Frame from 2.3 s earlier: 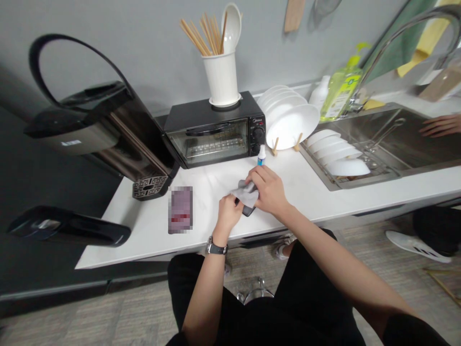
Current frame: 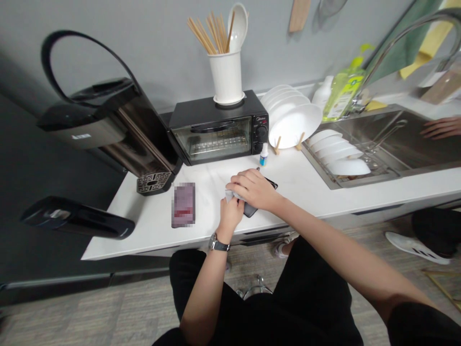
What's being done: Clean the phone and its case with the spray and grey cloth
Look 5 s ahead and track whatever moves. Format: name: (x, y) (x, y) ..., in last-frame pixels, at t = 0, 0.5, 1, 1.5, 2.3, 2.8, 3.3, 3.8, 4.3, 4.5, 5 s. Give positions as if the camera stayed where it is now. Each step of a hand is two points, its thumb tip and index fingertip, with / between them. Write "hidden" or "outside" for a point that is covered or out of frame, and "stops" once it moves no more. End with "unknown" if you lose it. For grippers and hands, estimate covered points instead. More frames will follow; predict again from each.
black smartphone: hidden hidden hidden hidden hidden hidden (270, 181) (262, 177) (253, 173) hidden hidden
grey cleaning cloth: (232, 194) (238, 183) (232, 192) (241, 180) (239, 193) (244, 182) (236, 192) (242, 183) (237, 192) (234, 191) (241, 180)
right hand: (234, 188)/(226, 186) (246, 177)/(247, 174) (233, 184)/(235, 190) (231, 179)/(245, 168) (239, 185)/(229, 181) (237, 183)/(250, 176) (237, 185)/(229, 181) (236, 183)/(252, 180) (232, 182)/(223, 179) (236, 181)/(228, 179) (235, 181)/(247, 174)

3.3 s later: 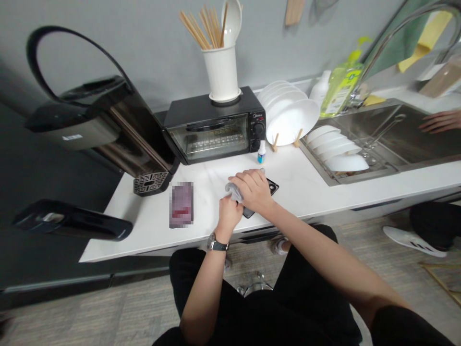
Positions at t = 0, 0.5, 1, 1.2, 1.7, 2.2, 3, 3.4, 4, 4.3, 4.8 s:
black smartphone: (269, 179) (260, 175) (251, 170) hidden hidden hidden hidden (258, 171) (254, 188) (256, 196) (251, 202)
grey cleaning cloth: (234, 190) (240, 182) (235, 190) (232, 189) (238, 179) (228, 188) (234, 183) (234, 187) (276, 176) (280, 185) (263, 194)
right hand: (235, 184)/(226, 180) (233, 182)/(250, 178) (229, 181)/(220, 177) (233, 180)/(225, 177) (232, 180)/(245, 172) (229, 186)/(221, 184) (233, 180)/(238, 184) (233, 184)/(224, 181) (266, 172)/(266, 180) (276, 174)/(271, 185) (256, 188)/(250, 185)

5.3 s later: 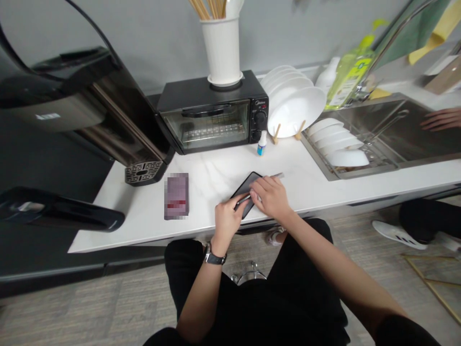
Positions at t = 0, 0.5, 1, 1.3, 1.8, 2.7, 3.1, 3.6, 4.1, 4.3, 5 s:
black smartphone: (249, 197) (245, 199) (251, 194) (252, 192) (263, 186) (261, 187) (252, 193) (261, 188) (252, 193) (251, 196) (248, 197)
grey cleaning cloth: (276, 178) (277, 176) (264, 184) (262, 186) (259, 189) (254, 190) (254, 191) (255, 191) (263, 185) (267, 182) (278, 173)
left hand: (245, 201)/(248, 196) (244, 201)/(247, 198) (241, 202)/(245, 200) (248, 200)/(249, 194) (238, 207)/(241, 208) (237, 207)/(239, 208) (248, 201)/(249, 195) (235, 207)/(238, 208) (247, 202)/(248, 197) stops
right hand: (248, 192)/(249, 190) (246, 186)/(246, 185) (242, 197)/(240, 192) (265, 171)/(263, 179) (231, 207)/(224, 198) (226, 211)/(218, 201) (263, 175)/(260, 180) (225, 210)/(220, 205) (262, 176)/(261, 182) (259, 180)/(255, 185) (252, 184)/(252, 187)

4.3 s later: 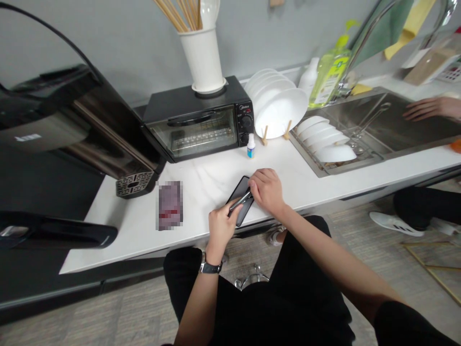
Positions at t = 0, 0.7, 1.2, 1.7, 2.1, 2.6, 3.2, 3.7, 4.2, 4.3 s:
black smartphone: (243, 199) (241, 200) (254, 190) (246, 196) (253, 189) (244, 199) (255, 188) (244, 196) (252, 191) (252, 190)
grey cleaning cloth: (257, 184) (268, 174) (245, 193) hidden hidden hidden (247, 191) (254, 187) (261, 182) (262, 182)
left hand: (239, 205)/(241, 201) (240, 205)/(241, 200) (233, 209)/(235, 208) (240, 206)/(241, 199) (232, 209)/(235, 211) (241, 205)/(242, 199) (231, 212)/(234, 210) (242, 204)/(243, 200) unknown
right hand: (249, 182)/(247, 188) (243, 187)/(244, 189) (220, 212)/(215, 209) (256, 176)/(255, 184) (221, 209)/(218, 210) (250, 181)/(252, 188) (219, 216)/(211, 207) (252, 176)/(252, 184) (223, 216)/(219, 202) (231, 208)/(230, 194)

